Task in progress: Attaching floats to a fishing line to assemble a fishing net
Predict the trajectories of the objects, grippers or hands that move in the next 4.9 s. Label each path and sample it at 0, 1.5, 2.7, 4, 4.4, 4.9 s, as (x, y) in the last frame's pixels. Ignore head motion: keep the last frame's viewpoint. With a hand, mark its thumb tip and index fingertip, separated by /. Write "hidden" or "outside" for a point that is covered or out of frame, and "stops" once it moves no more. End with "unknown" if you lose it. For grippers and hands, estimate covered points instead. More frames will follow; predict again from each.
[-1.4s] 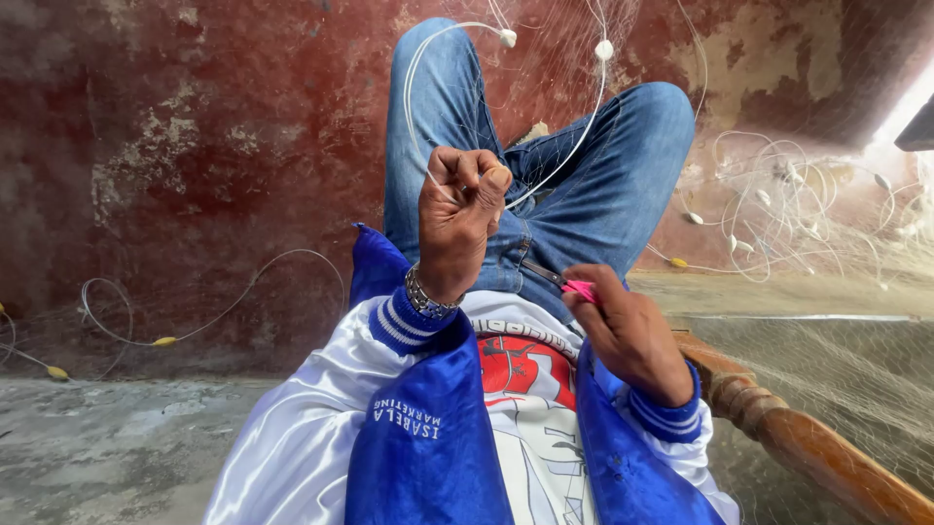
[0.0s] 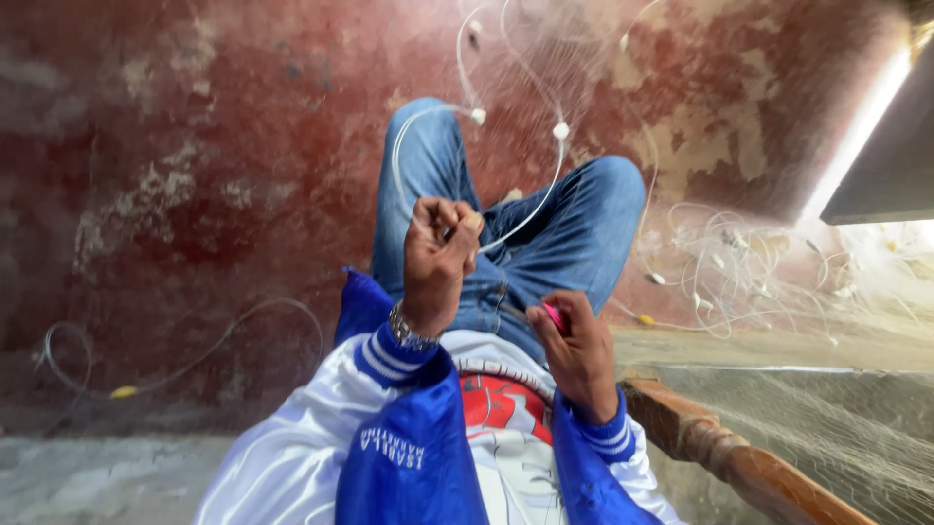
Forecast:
pink netting needle: (555, 316) (517, 260) (546, 275) (583, 288) (604, 283) (525, 266)
white line with floats and netting: (499, 242) (499, 243) (510, 250) (496, 270) (504, 266) (514, 243)
left hand: (475, 213)/(452, 223) (479, 234)/(463, 228) (489, 236)/(478, 227) (472, 236)/(459, 228) (490, 246)/(475, 234) (514, 258)/(523, 249)
right hand: (535, 311)/(547, 303) (509, 254)/(503, 242) (531, 279)/(531, 265) (567, 294)/(545, 293) (581, 288)/(577, 276) (527, 277)/(534, 266)

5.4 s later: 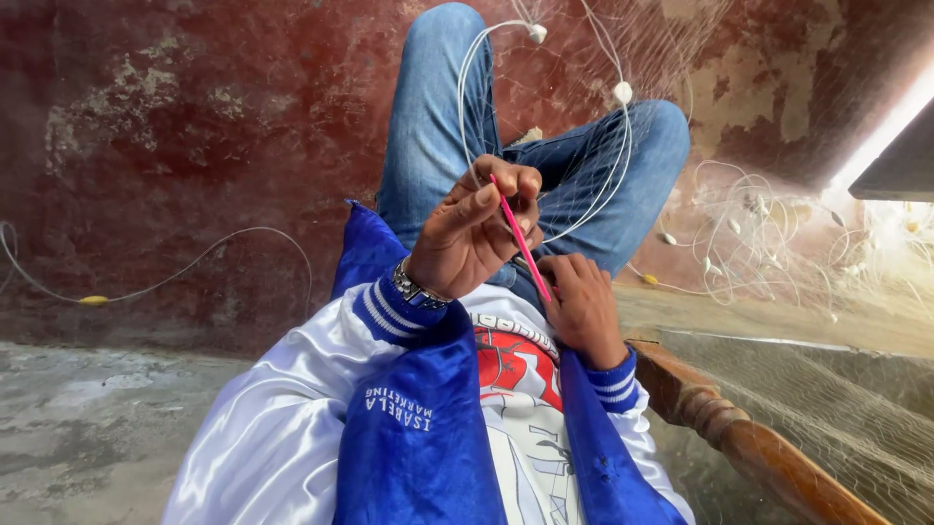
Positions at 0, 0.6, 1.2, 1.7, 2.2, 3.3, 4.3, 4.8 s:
pink netting needle: (521, 241) (543, 264) (531, 258) (531, 264) (534, 267) (508, 226) (626, 260) (648, 267)
pink-handled scissors: (591, 289) (646, 279) (639, 274) (613, 251) (591, 257) (552, 263) (587, 276) (587, 276)
white line with floats and netting: (555, 239) (575, 267) (568, 262) (567, 266) (564, 269) (544, 231) (559, 233) (564, 255)
left hand: (494, 193)/(511, 187) (530, 219)/(548, 216) (515, 212)/(534, 206) (517, 217)/(534, 214) (521, 221)/(539, 218) (487, 178)/(503, 173) (508, 182)/(527, 182) (523, 185)/(541, 184)
right hand: (540, 284)/(541, 267) (618, 261)/(608, 246) (604, 261)/(612, 253) (607, 257)/(594, 244) (566, 259)/(573, 237) (547, 272)/(553, 261) (584, 268)/(597, 261) (622, 275)/(623, 273)

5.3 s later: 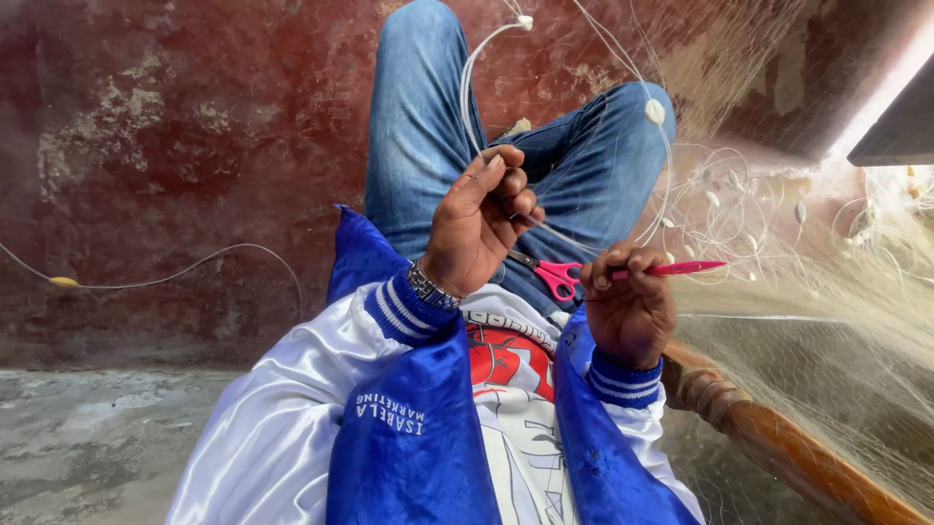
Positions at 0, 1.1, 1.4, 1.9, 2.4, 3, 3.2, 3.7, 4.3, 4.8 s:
pink netting needle: (661, 270) (772, 245) (766, 243) (661, 248) (687, 236) (710, 241) (775, 246) (912, 284) (623, 275) (667, 245)
white line with floats and netting: (566, 239) (576, 239) (557, 228) (562, 223) (560, 225) (565, 233) (572, 243) (567, 245) (584, 222) (568, 254)
left hand: (499, 160)/(518, 155) (567, 205)/(580, 190) (584, 230)/(577, 205) (591, 243)/(581, 211) (593, 247)/(583, 213) (589, 235)/(582, 203) (573, 218)/(563, 195) (558, 211)/(540, 191) (581, 228)/(567, 203) (530, 175)/(553, 171)
right hand: (634, 276)/(635, 268) (739, 254)/(737, 246) (731, 262)/(724, 256) (630, 273)/(617, 269) (650, 251)/(640, 245) (676, 255)/(669, 247) (766, 257)/(744, 243) (881, 289)/(877, 275) (580, 242)/(599, 218) (614, 215)/(618, 211)

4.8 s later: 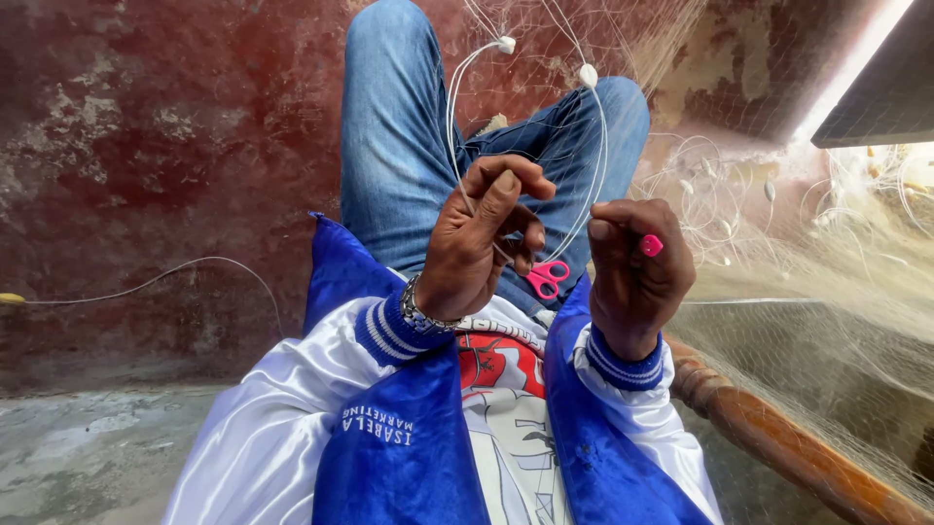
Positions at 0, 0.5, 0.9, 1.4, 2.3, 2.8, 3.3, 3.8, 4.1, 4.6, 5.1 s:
pink netting needle: (649, 245) (650, 240) (638, 246) (624, 229) (547, 215) (582, 284) (647, 255) (683, 307) (578, 333) (634, 305) (597, 314)
white line with floats and netting: (552, 257) (543, 247) (542, 243) (540, 239) (535, 204) (551, 194) (553, 197) (540, 192) (543, 186) (525, 221) (553, 191)
left hand: (509, 178)/(533, 173) (491, 180)/(518, 184) (537, 213)/(528, 173) (539, 210)/(523, 173) (549, 217)/(521, 198) (541, 200)/(505, 188) (543, 205)/(510, 194) (522, 192)/(482, 193) (531, 192)/(490, 192) (509, 185)/(483, 166) (548, 197)/(539, 177)
right hand: (596, 216)/(600, 211) (594, 213)/(596, 209) (579, 218)/(588, 207) (578, 233)/(605, 182) (553, 231)/(547, 180) (596, 291)/(579, 277) (659, 273)/(697, 212) (660, 293)/(653, 255) (556, 316)/(538, 301) (603, 283)/(584, 281) (579, 315)/(549, 276)

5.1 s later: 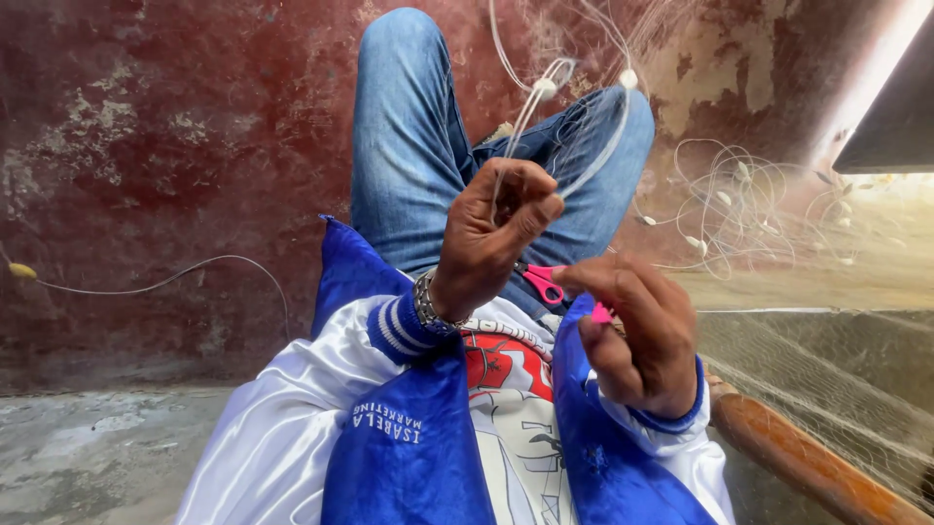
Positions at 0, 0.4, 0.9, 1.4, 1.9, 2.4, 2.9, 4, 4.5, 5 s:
pink netting needle: (601, 314) (563, 198) (537, 216) (701, 255) (816, 335) (543, 294) (585, 239) (582, 232) (546, 232) (562, 212)
white line with floats and netting: (559, 195) (531, 262) (529, 233) (527, 241) (526, 238) (536, 235) (509, 219) (514, 227) stops
left hand: (555, 202)/(546, 182) (522, 182)/(523, 174) (541, 195)/(542, 186) (515, 173)/(506, 173) (515, 176)/(505, 170) (511, 177)/(529, 169) (472, 176)/(497, 165) (486, 181)/(513, 174) (493, 186)/(522, 180) (497, 188)/(525, 185)
right hand: (584, 314)/(555, 277) (575, 192)/(567, 185) (541, 213)/(544, 193) (662, 259)/(673, 230) (805, 321)/(735, 303) (541, 286)/(527, 272) (586, 241)/(576, 221) (569, 233)/(574, 209) (548, 237)/(540, 195) (572, 226)/(557, 191)

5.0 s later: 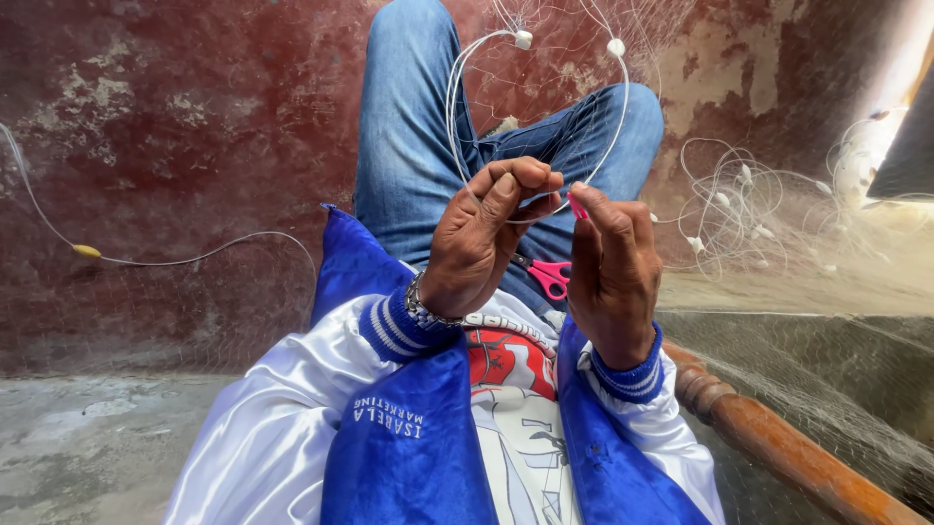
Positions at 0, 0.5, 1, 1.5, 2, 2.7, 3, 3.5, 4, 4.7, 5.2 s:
pink netting needle: (578, 209) (563, 213) (592, 200) (655, 272) (719, 421) (581, 220) (576, 227) (636, 264) (750, 257) (641, 203) (586, 225)
white line with floats and netting: (528, 220) (528, 222) (535, 226) (553, 239) (539, 204) (550, 247) (550, 249) (552, 248) (552, 245) (548, 236) (545, 239)
left hand: (512, 182)/(541, 179) (513, 182)/(543, 183) (516, 183)/(547, 184) (510, 189)/(537, 204) (555, 203)/(535, 205) (548, 202)/(539, 214) (546, 200)/(541, 216) (554, 204)/(546, 213) (544, 219)/(535, 208) stops
right hand: (587, 223)/(575, 186) (570, 223)/(555, 190) (594, 213)/(595, 172) (656, 260)/(664, 266) (720, 459)/(744, 454) (587, 221)/(589, 209) (591, 230)/(589, 217) (637, 280)/(609, 255) (765, 273)/(755, 252) (634, 199)/(635, 185) (590, 221)/(588, 217)

